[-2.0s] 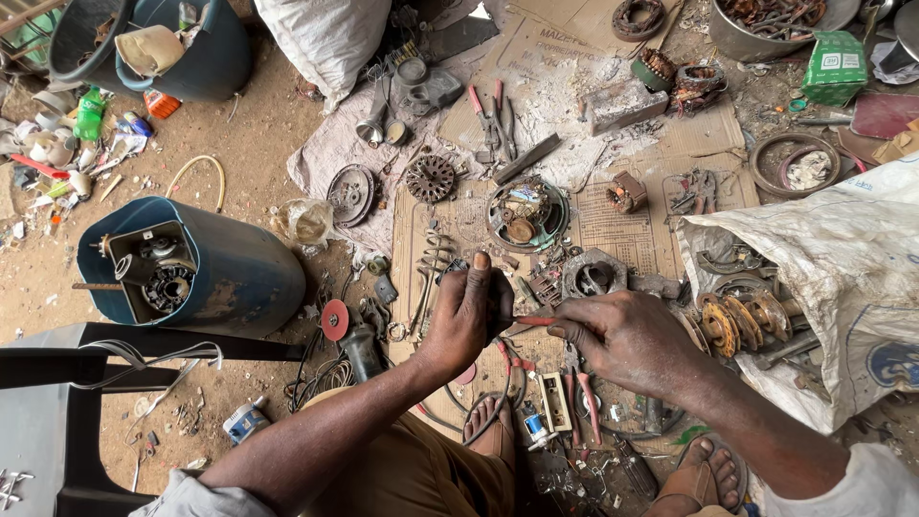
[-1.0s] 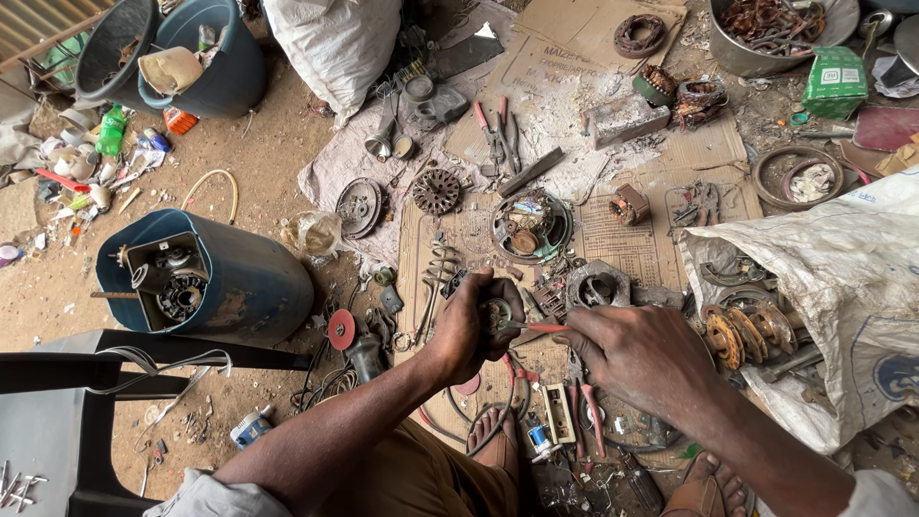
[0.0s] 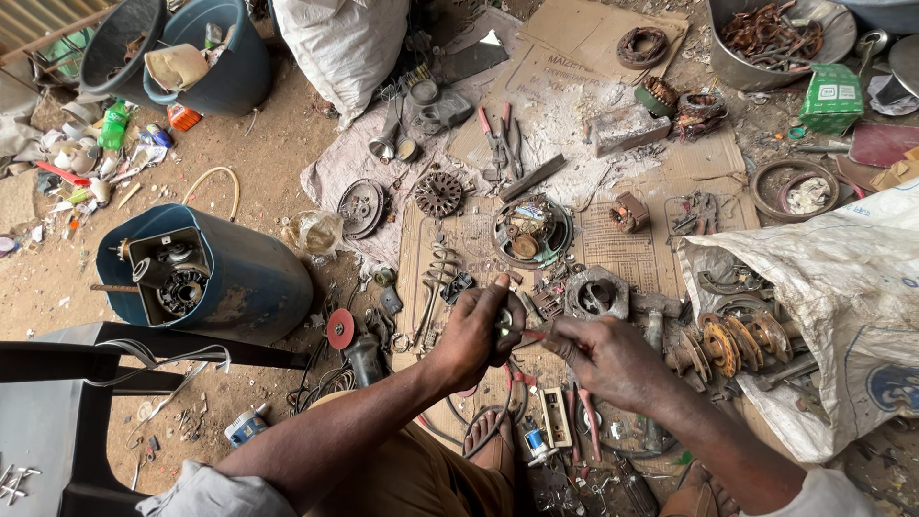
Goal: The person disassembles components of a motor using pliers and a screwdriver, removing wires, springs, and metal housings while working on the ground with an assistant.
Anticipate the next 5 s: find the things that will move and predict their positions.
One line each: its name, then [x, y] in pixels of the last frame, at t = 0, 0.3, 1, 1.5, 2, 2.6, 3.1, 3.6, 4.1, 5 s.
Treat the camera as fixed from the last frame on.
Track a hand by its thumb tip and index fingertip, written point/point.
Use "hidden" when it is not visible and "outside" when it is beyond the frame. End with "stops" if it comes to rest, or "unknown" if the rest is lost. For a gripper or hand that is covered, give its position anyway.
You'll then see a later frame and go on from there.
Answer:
red-handled screwdriver: [536, 336] [571, 315] [541, 340] [547, 346] [548, 334] [613, 322] [607, 290] [728, 383] outside hidden
small round motor gear housing: [505, 323] [508, 320] [520, 332] [519, 342] [526, 331] [523, 325] [265, 314] hidden hidden hidden
left hand: [503, 281]/[513, 328] [485, 275]/[534, 319] [513, 289]/[521, 339] [507, 285]/[528, 342] [503, 289]/[540, 337] [525, 296]/[551, 309] [282, 306]/[278, 299] [192, 273]/[156, 276] [467, 179]/[449, 149] [731, 294]/[740, 258]
right hand: [567, 353]/[556, 339] [570, 339]/[580, 340] [591, 362]/[580, 336] [569, 357]/[571, 346] [547, 356]/[551, 332] [608, 323]/[617, 320] [622, 306]/[618, 294] [716, 348]/[733, 329] outside outside

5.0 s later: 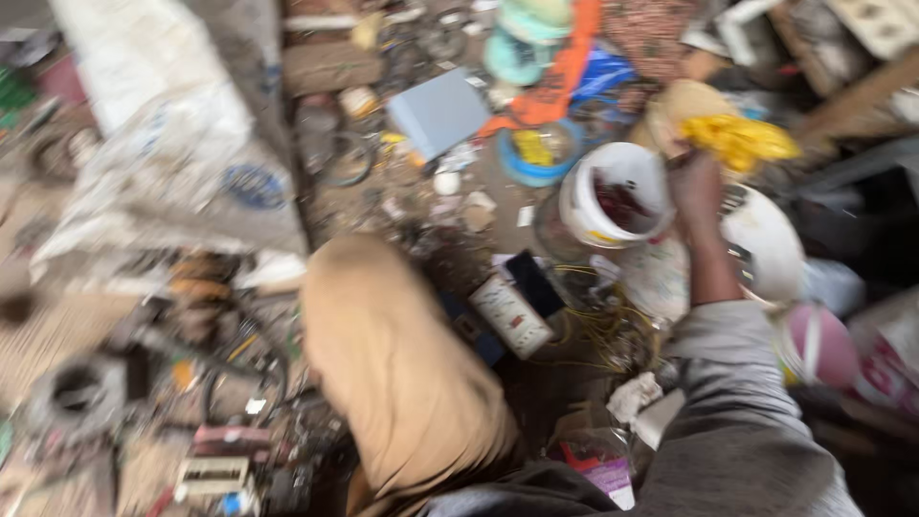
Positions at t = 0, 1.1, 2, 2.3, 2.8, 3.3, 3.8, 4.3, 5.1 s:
red-handled screwdriver: hidden hidden [266, 448] [292, 445] stops
left hand: [170, 263]/[142, 245] [53, 505]/[24, 498] [86, 510]/[58, 503] [79, 511]/[54, 506] outside outside outside outside outside
right hand: [670, 156]/[677, 148] [266, 403]/[251, 397] [276, 452]/[259, 437] [258, 409]/[242, 405] [231, 349]/[210, 333] [163, 285]/[153, 284] [272, 388]/[264, 382] [289, 415]/[268, 387] [281, 286]/[277, 283]

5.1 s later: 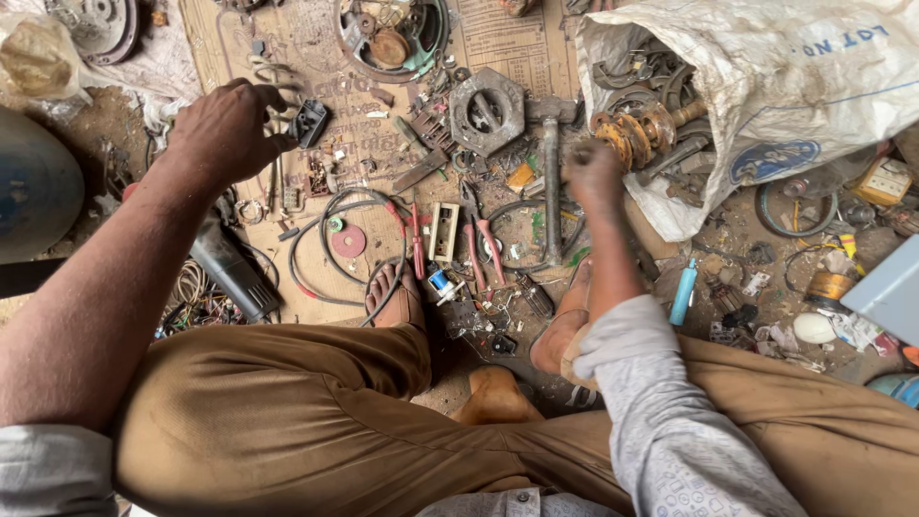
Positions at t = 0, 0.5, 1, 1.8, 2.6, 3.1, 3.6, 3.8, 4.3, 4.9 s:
white and yellow coil spool: hidden hidden hidden [498, 212] [475, 200] [482, 187] [474, 212] [457, 238] [454, 258] [458, 246]
small metal coil cup: hidden hidden hidden [502, 214] [480, 203] [491, 188] [475, 219] [458, 246] [454, 267] [439, 248]
left hand: [294, 145]/[282, 107] [300, 147]/[286, 110] [300, 153]/[289, 114] [297, 149]/[296, 117] [322, 151]/[313, 121] [482, 238]/[490, 154] [478, 277]/[480, 183] [487, 282]/[488, 221] [489, 322]/[510, 204] [477, 274]/[480, 193]
right hand: [572, 159]/[572, 154] [571, 149]/[576, 143] [493, 246]/[494, 233] [492, 225]/[487, 215] [469, 223]/[473, 191] [487, 212]/[470, 151] [514, 215]/[509, 198] [502, 235]/[498, 214] [513, 248]/[502, 233] [461, 281]/[465, 230]

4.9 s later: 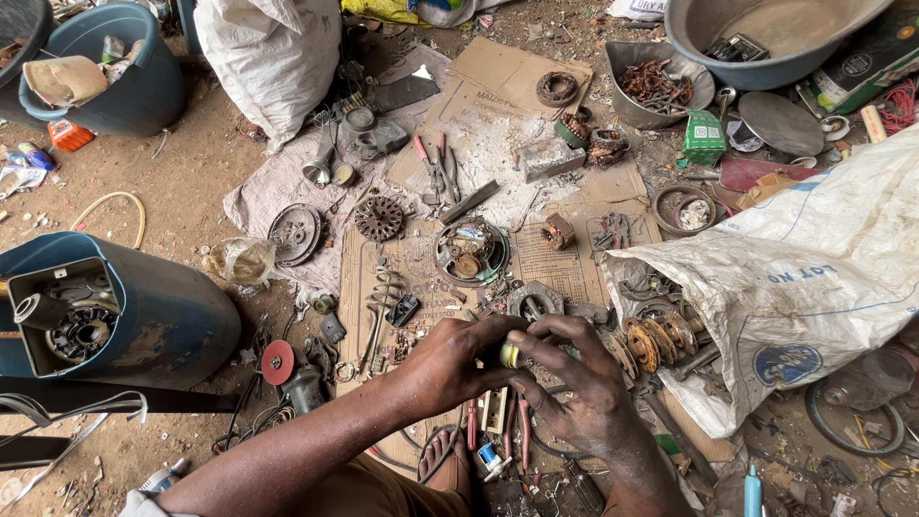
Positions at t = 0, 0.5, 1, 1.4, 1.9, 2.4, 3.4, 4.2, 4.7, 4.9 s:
white and yellow coil spool: [510, 355] [514, 368] [516, 370] [524, 355] [608, 304] [581, 285] [522, 321] [511, 317] [520, 322] [520, 331]
small metal coil cup: [498, 355] [507, 371] [510, 363] [503, 344] [489, 340] [293, 311] hidden hidden hidden hidden
left hand: [521, 377]/[526, 325] [517, 362]/[525, 351] [512, 335]/[519, 373] [504, 308]/[502, 355] [493, 318]/[480, 362] [288, 294]/[299, 306] [506, 337]/[503, 317] [514, 345]/[498, 337] [507, 359]/[514, 327] [511, 364]/[515, 337]
right hand: [510, 382]/[514, 339] [509, 396]/[523, 354] [501, 381]/[525, 365] [517, 366]/[528, 349] [603, 307]/[606, 293] [582, 291]/[581, 277] [527, 338]/[536, 312] [517, 399]/[530, 336] [527, 363]/[541, 341] [528, 363]/[537, 346]

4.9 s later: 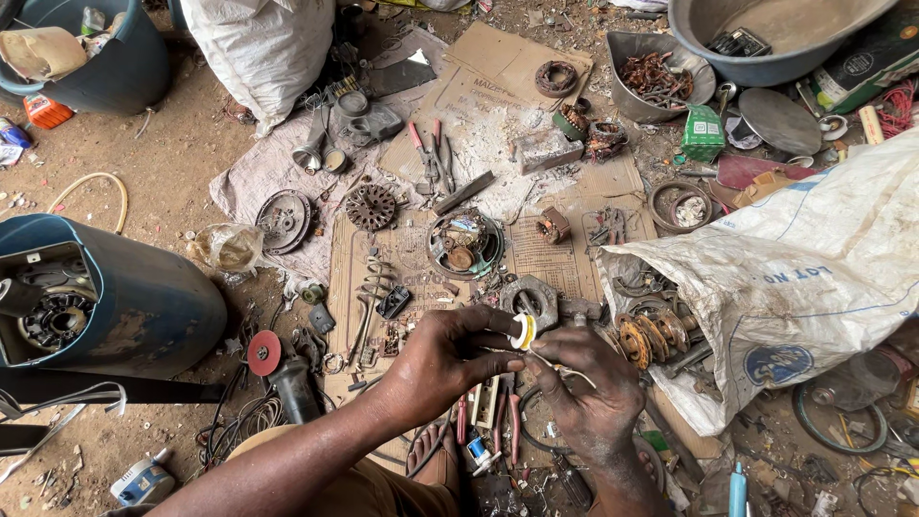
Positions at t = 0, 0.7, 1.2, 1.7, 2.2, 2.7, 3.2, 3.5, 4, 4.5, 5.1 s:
white and yellow coil spool: [524, 332] [530, 361] [525, 368] [526, 357] [525, 353] [528, 352] [515, 359] [519, 357] [494, 310] [482, 293] [482, 295]
pink-handled pliers: [508, 416] [508, 416] [508, 416] [508, 416] [508, 416] [508, 416] [508, 416] [508, 416] [512, 428] [527, 381] [562, 303]
left hand: [515, 366]/[518, 338] [519, 365]/[530, 367] [514, 357]/[523, 362] [515, 377]/[521, 360] [509, 369]/[523, 357] [522, 385]/[524, 358] [511, 379]/[516, 359] [504, 378]/[516, 357] [495, 331]/[492, 284] [478, 314]/[490, 278] [475, 315]/[482, 279]
right hand: [532, 365]/[541, 347] [552, 358]/[553, 349] [541, 369]/[537, 353] [544, 363]/[547, 355] [536, 378]/[549, 345] [532, 373]/[545, 352] [527, 381]/[539, 359] [532, 349]/[535, 337] [519, 431]/[527, 429] [530, 376]/[533, 382] [544, 338]/[540, 309]

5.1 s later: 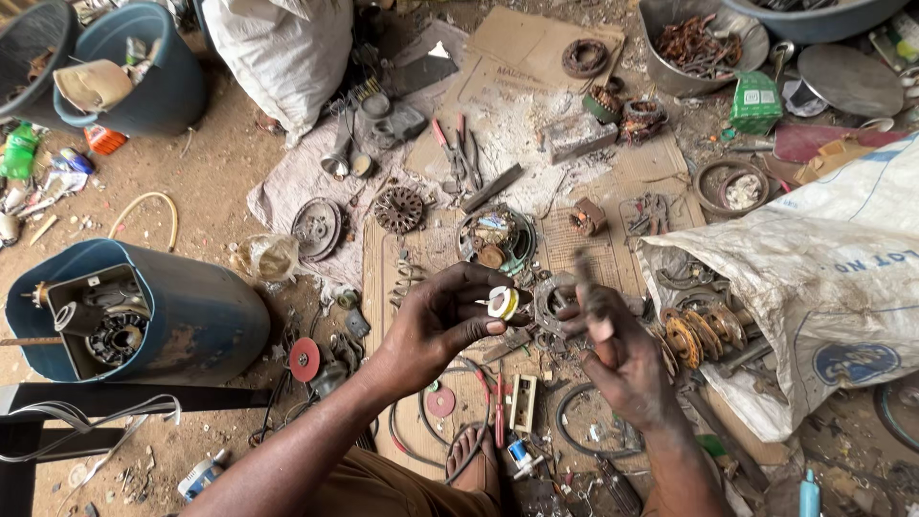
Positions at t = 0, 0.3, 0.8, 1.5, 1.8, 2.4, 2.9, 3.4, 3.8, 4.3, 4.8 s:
white and yellow coil spool: [503, 303] [496, 303] [474, 296] [468, 276] [468, 276] [483, 306] [485, 293] [486, 295] [489, 303] [478, 321] [477, 320]
pink-handled pliers: [593, 306] [562, 307] [544, 304] [536, 291] [541, 277] [551, 306] [551, 306] [550, 310] [548, 315] [536, 329] [532, 347]
left hand: [496, 326]/[503, 286] [499, 329]/[494, 290] [484, 312]/[480, 278] [461, 275]/[465, 271] [455, 273]/[467, 280] [475, 297]/[491, 304] [473, 289]/[476, 288] [485, 302]/[481, 291] [489, 297]/[486, 299] [468, 285]/[475, 310] [469, 306]/[479, 320]
right hand: [575, 344]/[569, 314] [582, 353]/[573, 321] [570, 348]/[564, 321] [552, 310]/[559, 300] [595, 271]/[606, 283] [585, 341]/[581, 310] [595, 350]/[587, 311] [618, 348]/[588, 313] [613, 356]/[582, 320] [583, 380]/[576, 338] [557, 388]/[563, 382]

